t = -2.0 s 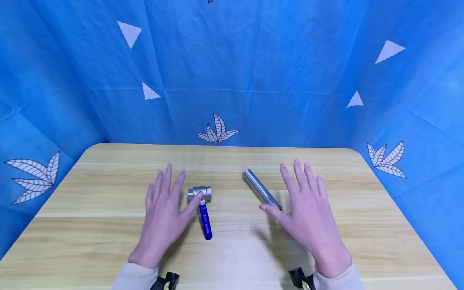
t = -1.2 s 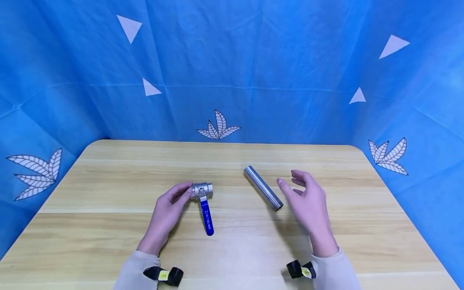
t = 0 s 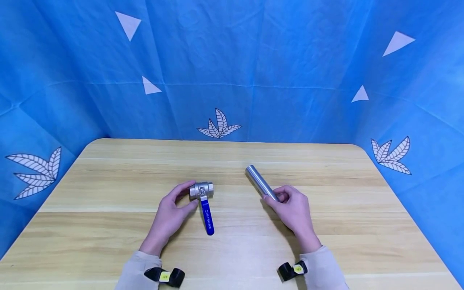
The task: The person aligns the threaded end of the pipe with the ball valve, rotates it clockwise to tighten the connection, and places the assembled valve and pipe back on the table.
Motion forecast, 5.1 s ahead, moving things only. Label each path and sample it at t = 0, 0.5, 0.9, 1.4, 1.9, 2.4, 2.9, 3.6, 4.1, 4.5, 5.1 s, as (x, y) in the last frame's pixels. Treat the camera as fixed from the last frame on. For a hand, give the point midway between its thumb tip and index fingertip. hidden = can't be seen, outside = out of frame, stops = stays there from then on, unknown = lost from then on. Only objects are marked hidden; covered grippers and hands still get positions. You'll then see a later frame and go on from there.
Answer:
threaded steel pipe: (265, 187) (265, 188) (266, 190) (268, 193) (273, 194) (275, 194) (277, 193) (274, 191) (275, 189) (267, 192) (267, 191)
right hand: (266, 196) (263, 198) (264, 195) (262, 190) (269, 193) (270, 195) (274, 192) (278, 194) (282, 194) (275, 197) (274, 197)

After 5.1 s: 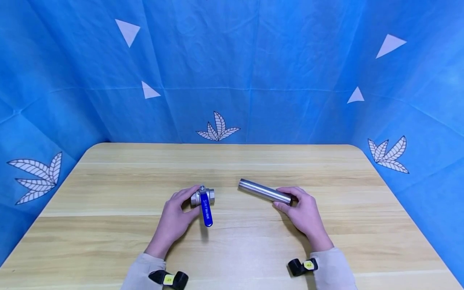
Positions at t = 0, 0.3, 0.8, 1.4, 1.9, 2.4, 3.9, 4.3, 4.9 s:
metal ball valve with blue handle: (204, 199) (204, 199) (202, 197) (204, 199) (209, 202) (216, 201) (214, 199) stops
threaded steel pipe: (265, 192) (265, 191) (260, 190) (245, 195) (249, 195) (255, 195) stops
left hand: (197, 197) (197, 197) (197, 196) (200, 197) (205, 198) (212, 198) stops
right hand: (273, 198) (273, 198) (272, 193) (259, 194) (263, 191) (268, 191) (270, 188) (271, 183) (271, 189)

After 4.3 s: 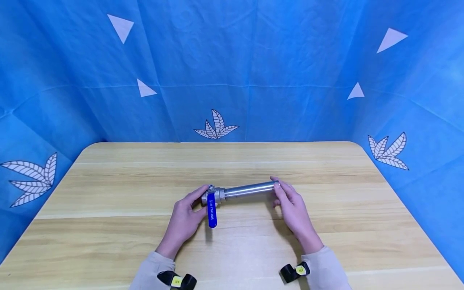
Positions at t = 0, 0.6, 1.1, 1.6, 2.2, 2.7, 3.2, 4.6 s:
threaded steel pipe: (252, 189) (252, 191) (253, 191) (253, 200) (253, 201) (253, 197) (253, 196) (252, 193)
right hand: (271, 181) (270, 188) (267, 189) (268, 199) (267, 205) (267, 196) stops

